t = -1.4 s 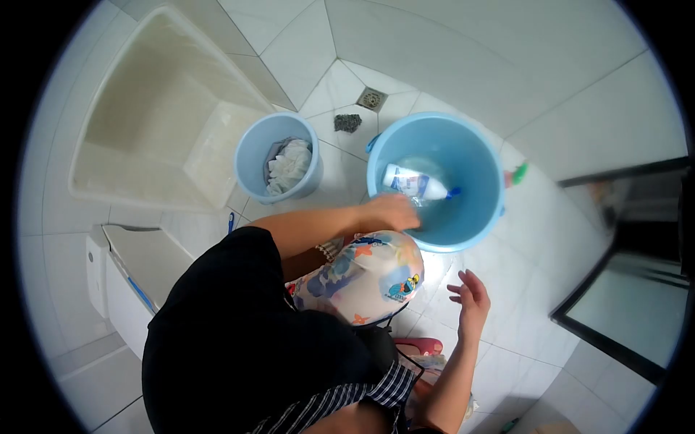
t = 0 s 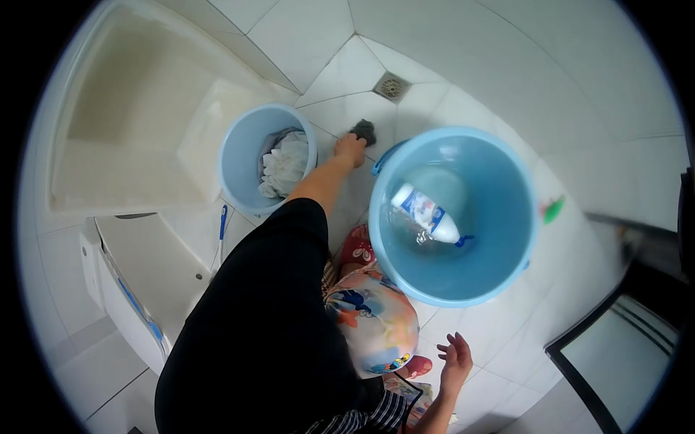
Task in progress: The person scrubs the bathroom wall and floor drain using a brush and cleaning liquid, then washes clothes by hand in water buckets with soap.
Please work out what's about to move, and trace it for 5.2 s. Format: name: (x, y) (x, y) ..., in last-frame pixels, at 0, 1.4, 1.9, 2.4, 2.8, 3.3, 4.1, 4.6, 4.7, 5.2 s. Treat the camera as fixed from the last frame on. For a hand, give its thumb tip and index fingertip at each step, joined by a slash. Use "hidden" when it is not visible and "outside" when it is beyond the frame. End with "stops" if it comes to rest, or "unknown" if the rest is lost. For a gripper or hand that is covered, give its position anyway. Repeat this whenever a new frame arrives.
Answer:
large blue bucket: (454, 215) (454, 213) (456, 216) (455, 219) (454, 217) (455, 218) (459, 221) (465, 223) (470, 228) (466, 229)
steel wool scrubber: (363, 132) (369, 142) (369, 142) (369, 142) (369, 142) (373, 142) (432, 125) (463, 197) (477, 210) (445, 185)
left hand: (359, 148)/(361, 143) (381, 106)/(388, 94) (389, 141)/(386, 138) (375, 120)/(374, 111) (384, 131)/(399, 134) (381, 164)/(381, 155) (402, 154)/(421, 140) (444, 221)/(448, 207) (453, 220)/(458, 201) (433, 193)/(439, 186)
right hand: (450, 345)/(457, 331) (482, 276)/(509, 259) (485, 279)/(511, 261) (485, 278)/(509, 261) (486, 278)/(513, 262) (486, 279)/(513, 261) (487, 277)/(511, 261) (489, 279)/(512, 263) (487, 271)/(511, 257) (475, 281)/(501, 282)

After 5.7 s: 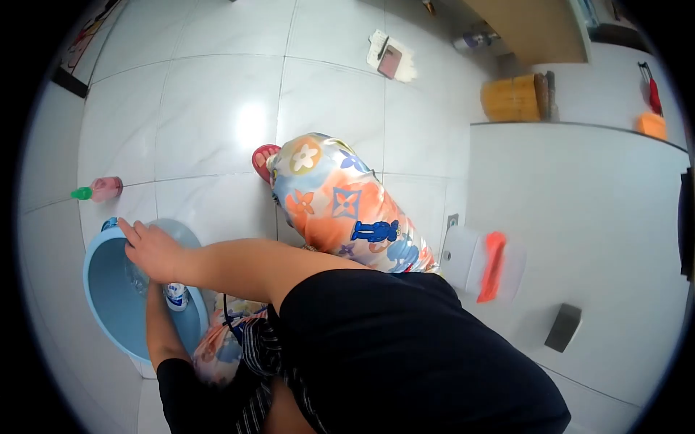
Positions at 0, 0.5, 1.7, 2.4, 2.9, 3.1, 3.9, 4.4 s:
large blue bucket: (141, 291) (144, 287) (133, 298) (130, 313) (141, 319) (148, 318) (143, 332) (142, 330)
left hand: (168, 269)/(166, 265) (171, 269)/(169, 266) (177, 265)/(175, 261) (162, 280)/(162, 280) (170, 282)/(163, 274) (164, 290)/(155, 279) (116, 320)/(112, 314) (114, 301)/(110, 297)
right hand: (142, 259)/(137, 247) (142, 259)/(137, 248) (142, 262)/(137, 252) (127, 258)/(98, 248) (132, 268)/(133, 260) (121, 274)/(122, 261) (97, 310)/(87, 290) (98, 303)/(87, 281)

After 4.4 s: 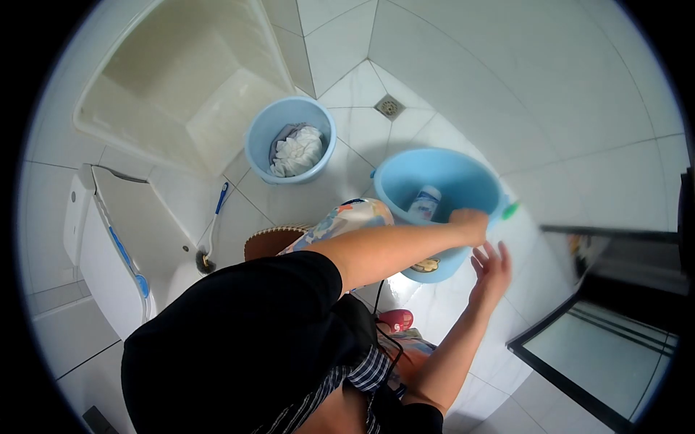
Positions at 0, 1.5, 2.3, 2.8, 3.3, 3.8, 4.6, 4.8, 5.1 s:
large blue bucket: (438, 206) (421, 200) (430, 202) (425, 200) (424, 200) (429, 203) (431, 204) (425, 202) (421, 202)
left hand: (475, 235)/(476, 227) (453, 169)/(449, 166) (468, 195)/(468, 192) (450, 167)/(448, 163) (453, 171)/(451, 168) (463, 188)/(464, 184) (465, 189)/(466, 187) (454, 172)/(454, 169) (442, 157)/(438, 152)

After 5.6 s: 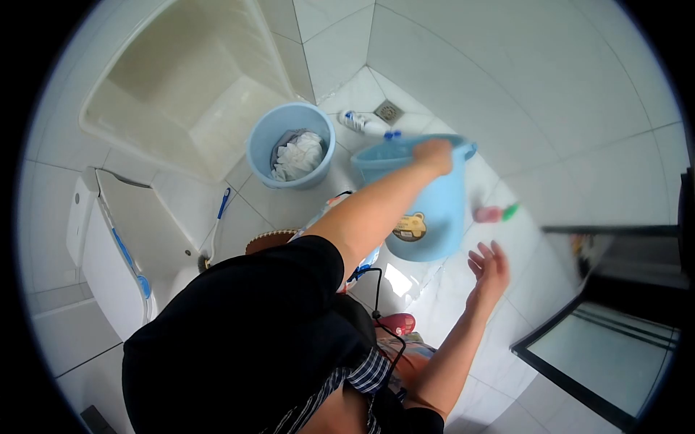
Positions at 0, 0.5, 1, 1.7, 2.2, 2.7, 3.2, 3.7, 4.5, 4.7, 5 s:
large blue bucket: (419, 193) (429, 170) (439, 184) (437, 162) (439, 132) (439, 133) (443, 125) (438, 125) (454, 137) (454, 136) (450, 141)
white bottle with blue cap: (367, 124) (367, 124) (367, 124) (367, 124) (367, 124) (359, 91) (404, 64) (444, 155) stops
left hand: (440, 159)/(442, 156) (460, 190)/(464, 187) (462, 243)/(465, 230) (424, 212)/(431, 207) (385, 59)/(382, 56) (360, 101)/(348, 96) (396, 84)/(394, 57) (420, 141)/(422, 126) (457, 185)/(451, 174) (458, 184)/(454, 175) (451, 190)/(449, 182)
right hand: (490, 251)/(491, 240) (488, 249)/(490, 238) (477, 230)/(482, 229) (449, 201)/(440, 203) (459, 167)/(462, 166) (466, 166)/(471, 166) (454, 167)/(464, 184) (455, 308)/(468, 300) (426, 265)/(439, 249) stops

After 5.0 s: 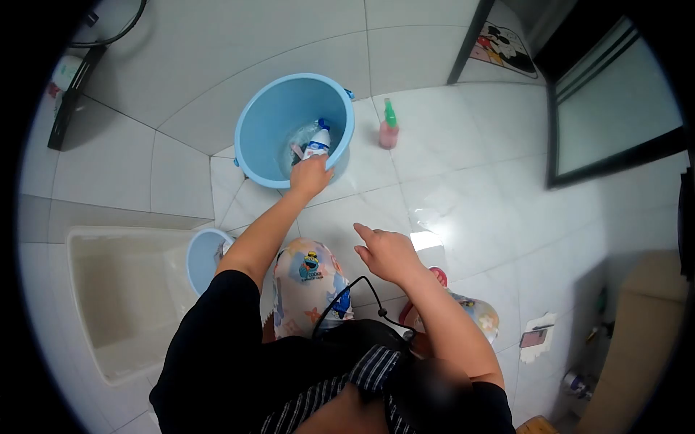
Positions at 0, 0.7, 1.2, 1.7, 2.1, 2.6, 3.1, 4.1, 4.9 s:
small pale blue bucket: (211, 258) (223, 264) (252, 250) (333, 221) (409, 208) (407, 231) stops
white garment: (230, 261) (230, 261) (230, 261) (230, 261) (230, 261) (402, 229) (394, 233) (385, 235) (393, 257)
grey garment: (215, 267) (215, 267) (215, 267) (215, 267) (215, 267) (215, 267) (408, 216) (393, 223) (373, 226)
left hand: (331, 164)/(323, 161) (242, 242)/(231, 244) (285, 274)/(285, 270) (330, 278)/(332, 275) (376, 252)/(381, 249) (420, 230)/(426, 202) (410, 259)/(417, 244) (396, 268)/(411, 263) (388, 263)/(391, 253)
right hand: (361, 247)/(361, 225) (361, 249)/(364, 233) (359, 246)/(361, 228) (384, 254)/(386, 230) (402, 262)/(405, 237) (426, 293)/(440, 269) (428, 307)/(442, 280) (435, 309)/(447, 289) (427, 311)/(441, 288)

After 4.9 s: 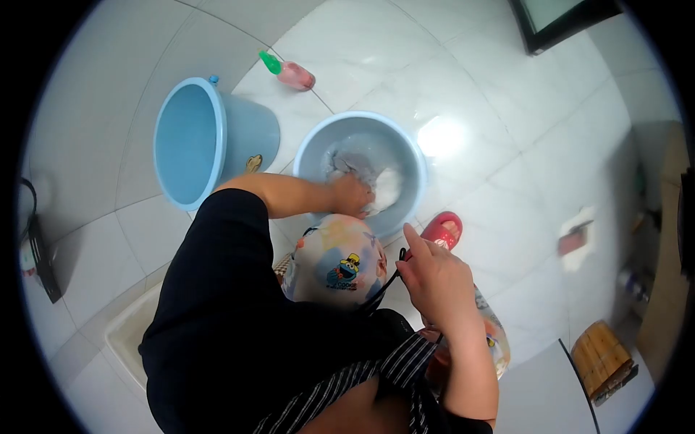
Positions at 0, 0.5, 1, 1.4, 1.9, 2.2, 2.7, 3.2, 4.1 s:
white garment: (382, 190) (371, 181) (378, 178) (381, 178) (377, 185) (372, 171) (372, 176) (371, 169) (377, 176)
grey garment: (352, 166) (357, 165) (341, 157) (311, 161) (314, 164) (336, 191) (335, 150) (340, 146) (355, 163)
left hand: (368, 206)/(367, 194) (385, 150)/(388, 148) (385, 171)/(387, 167) (387, 174)/(392, 154) (375, 183)/(369, 166) (382, 145)/(377, 135) (363, 178)/(354, 155) (377, 155)/(370, 136) (360, 165)/(373, 148)
right hand: (405, 266)/(412, 229) (396, 265)/(404, 230) (398, 263)/(404, 224) (383, 264)/(391, 226) (391, 262)/(399, 225) (393, 259)/(401, 223) (391, 261)/(399, 225) (394, 259)/(403, 224) (391, 250)/(401, 218)

